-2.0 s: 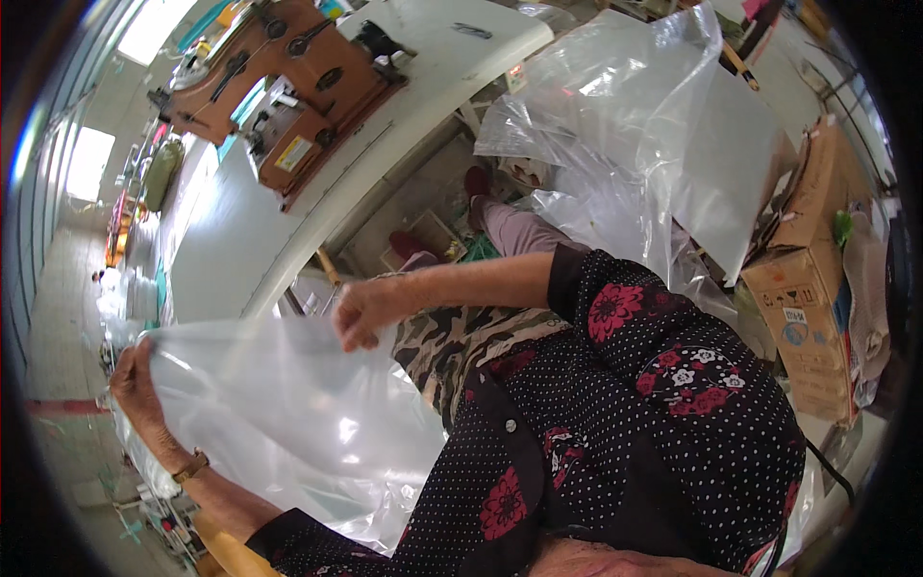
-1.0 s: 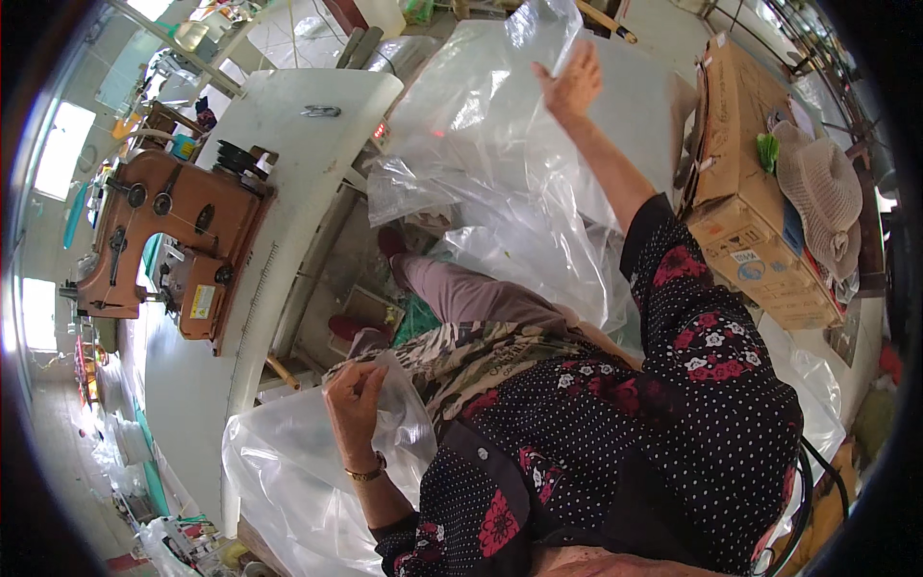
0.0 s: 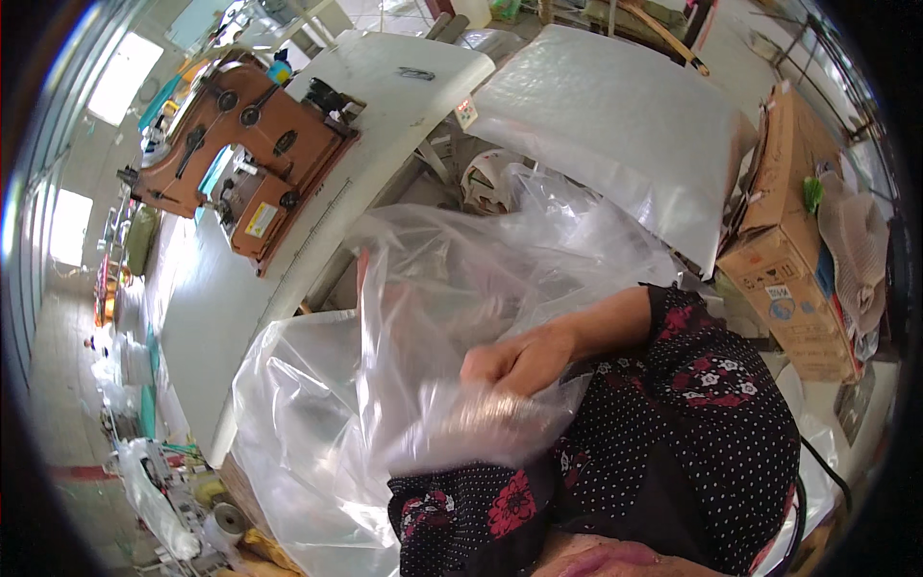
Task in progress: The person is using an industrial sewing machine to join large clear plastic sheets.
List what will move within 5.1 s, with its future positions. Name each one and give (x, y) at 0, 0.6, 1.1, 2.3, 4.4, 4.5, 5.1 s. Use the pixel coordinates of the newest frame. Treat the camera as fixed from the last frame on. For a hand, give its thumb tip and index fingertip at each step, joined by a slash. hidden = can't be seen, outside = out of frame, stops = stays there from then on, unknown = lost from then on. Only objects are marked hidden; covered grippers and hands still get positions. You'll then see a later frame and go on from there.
large clear plastic sheet: (461, 317) (327, 461) (317, 329) (265, 362) (275, 362) (271, 373) (279, 381)
left hand: (403, 315)/(367, 279) (241, 460)/(209, 437) (222, 384)/(218, 384) (320, 266)/(318, 276) (403, 322)/(395, 310) (364, 281)/(358, 276) (358, 275)/(354, 274)
right hand: (485, 412)/(507, 418) (380, 396)/(379, 399) (410, 279)/(398, 221) (320, 285)/(324, 290) (345, 254)/(341, 248) (345, 261)/(347, 257) (370, 263)/(365, 256)

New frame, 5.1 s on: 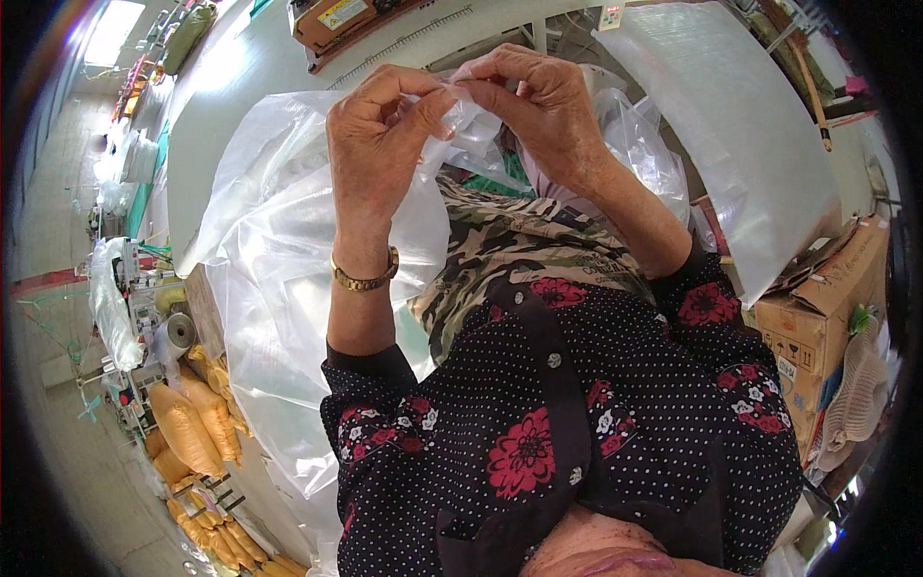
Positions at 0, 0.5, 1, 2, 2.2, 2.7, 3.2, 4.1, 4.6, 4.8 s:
large clear plastic sheet: (288, 195) (287, 196) (287, 201) (341, 202) (330, 199) (337, 194) (299, 169) (260, 162) (294, 182) (316, 174)
left hand: (455, 96)/(448, 95) (455, 87)/(444, 99) (459, 93)/(446, 99) (302, 35)/(285, 15) (270, 47)/(254, 37) (239, 6)/(246, 14) unknown
right hand: (473, 92)/(466, 83) (467, 94)/(466, 81) (472, 93)/(470, 94) (358, 15)/(347, 5) (335, 13)/(320, 3) (291, 1)/outside (371, 126)/(362, 101) (382, 113)/(403, 25) (369, 67)/outside (374, 72)/(351, 25)

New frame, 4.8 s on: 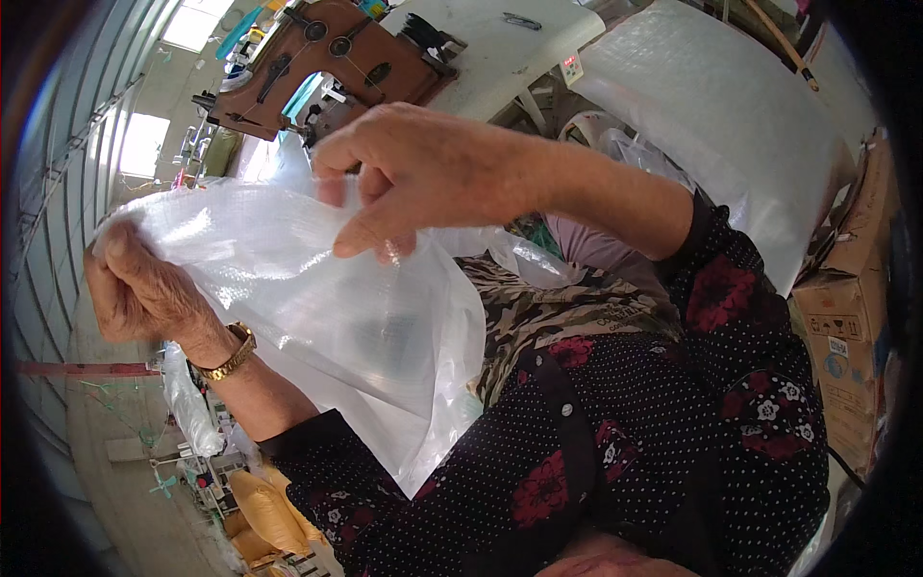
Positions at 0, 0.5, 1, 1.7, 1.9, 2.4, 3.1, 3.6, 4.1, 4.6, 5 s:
large clear plastic sheet: (346, 310) (349, 298) (401, 306) (439, 307) (431, 308) (432, 312) (425, 316) (427, 311) (424, 309) stops
left hand: (109, 229)/(129, 222) (158, 176)/(164, 173) (279, 159)/(287, 154) (396, 193)/(387, 213) (387, 194)/(382, 219) (392, 190)/(384, 215) (389, 201)/(383, 217) (390, 203)/(382, 222) (391, 204)/(379, 224) (379, 196)/(377, 212) (369, 188)/(370, 218)
right hand: (353, 256)/(337, 212) (441, 243)/(456, 240) (510, 302)/(520, 308) (405, 216)/(429, 238) (402, 211)/(435, 235) (407, 209)/(428, 228) (397, 181)/(403, 201) (397, 181)/(407, 205) (386, 178)/(407, 198) (389, 208)/(419, 231) (405, 216)/(383, 185)

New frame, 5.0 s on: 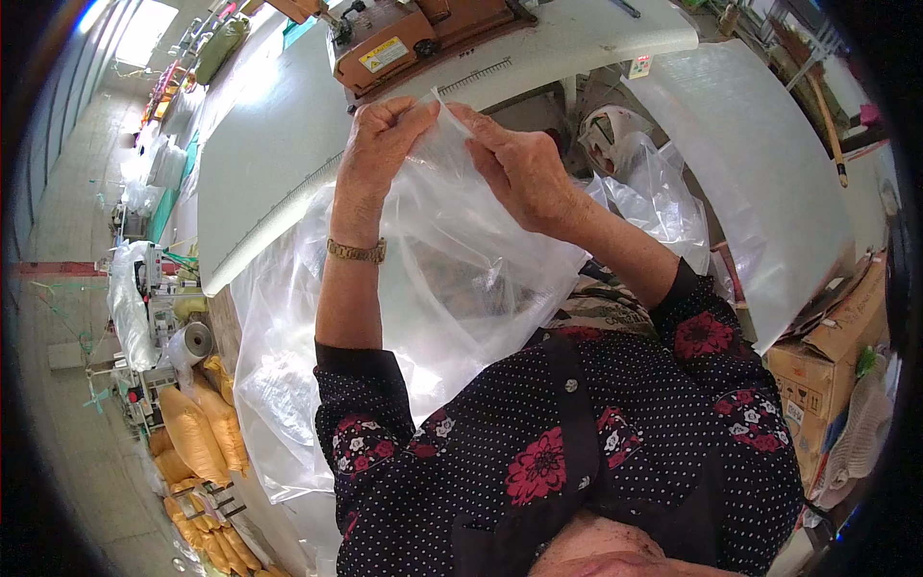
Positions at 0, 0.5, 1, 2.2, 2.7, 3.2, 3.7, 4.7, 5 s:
large clear plastic sheet: (454, 260) (448, 267) (463, 244) (430, 223) (411, 193) (409, 185) (391, 181) (385, 175) (385, 173)
left hand: (434, 105)/(420, 137) (432, 100)/(436, 128) (422, 78)/(415, 95) (361, 59)/(356, 73) (346, 33)/(352, 43) (352, 50)/(346, 59) (331, 49)/(329, 48) (330, 40)/(328, 38) (331, 37)/(327, 37)
right hand: (473, 148)/(459, 106) (474, 176)/(457, 111) (458, 113)/(455, 119) (405, 83)/(401, 56) (373, 55)/(358, 40) (384, 53)/(375, 45) (365, 52)/(357, 46) (361, 57)/(352, 43) (361, 62)/(350, 42)

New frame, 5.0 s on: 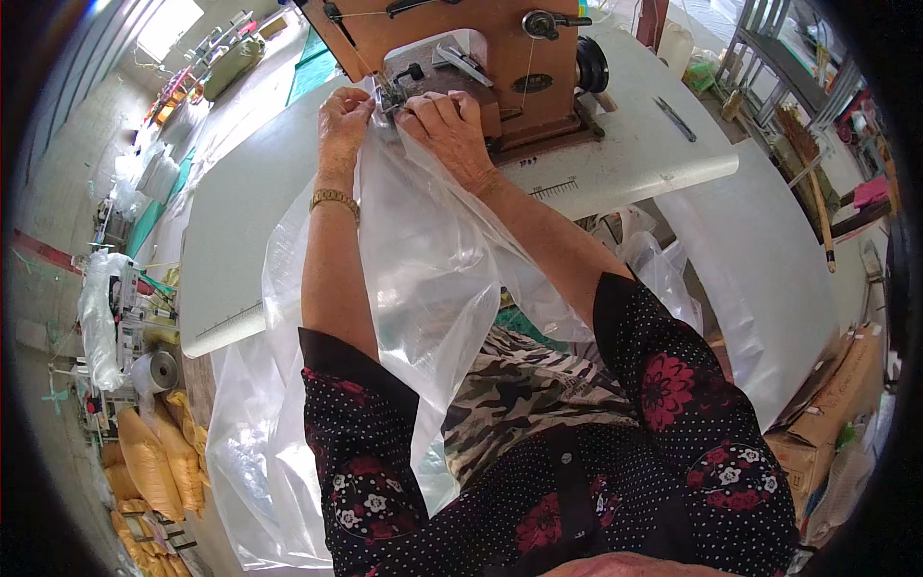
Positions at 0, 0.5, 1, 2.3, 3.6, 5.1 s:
large clear plastic sheet: (415, 274) (377, 264) (368, 325) (361, 367) (373, 418) (305, 373)
left hand: (373, 98)/(368, 96) (439, 271)/(412, 238) (431, 423)/(409, 411) (445, 434)/(447, 430) (469, 430)/(473, 432) (436, 424)/(439, 414)
right hand: (409, 141)/(402, 114) (429, 125)/(422, 108) (457, 323)/(466, 316) (593, 298)/(598, 301) (517, 478)/(515, 464) (357, 370)/(345, 357)

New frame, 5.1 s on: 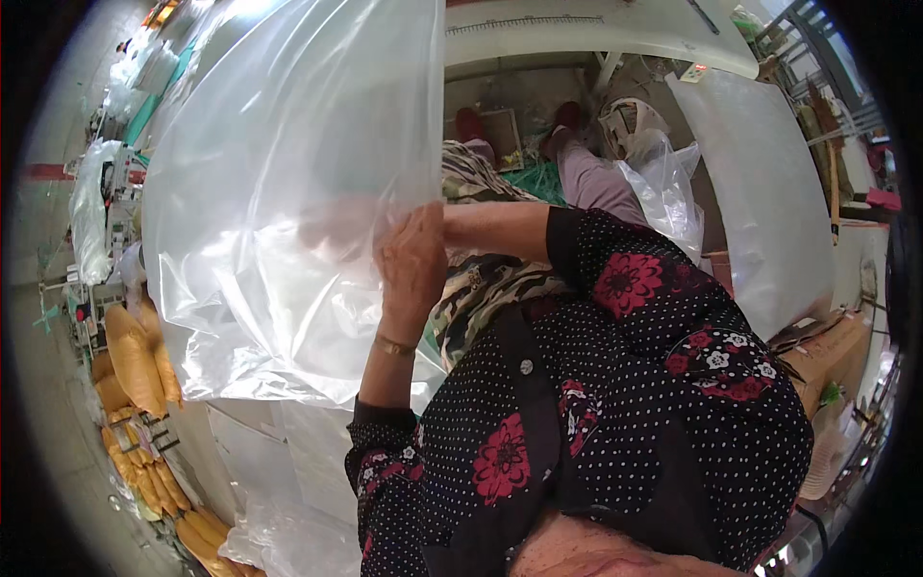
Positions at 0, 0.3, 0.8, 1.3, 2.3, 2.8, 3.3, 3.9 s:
large clear plastic sheet: (303, 166) (306, 198) (305, 214) (300, 235) (295, 195) (322, 144) (314, 124) (298, 94)
left hand: (435, 223)/(440, 209) (451, 216)/(452, 208) (456, 216)/(454, 199) (456, 201)/(446, 190) (437, 214)/(440, 188) (465, 210)/(471, 188) (454, 172)/(461, 151) (439, 29)/(442, 21)
right hand: (356, 177)/(345, 164) (471, 176)/(465, 169) (452, 160)/(446, 152) (466, 167)/(458, 157) (434, 47)/(425, 32) (436, 28)/(456, 21) (431, 5)/(439, 23) outside/(432, 8)

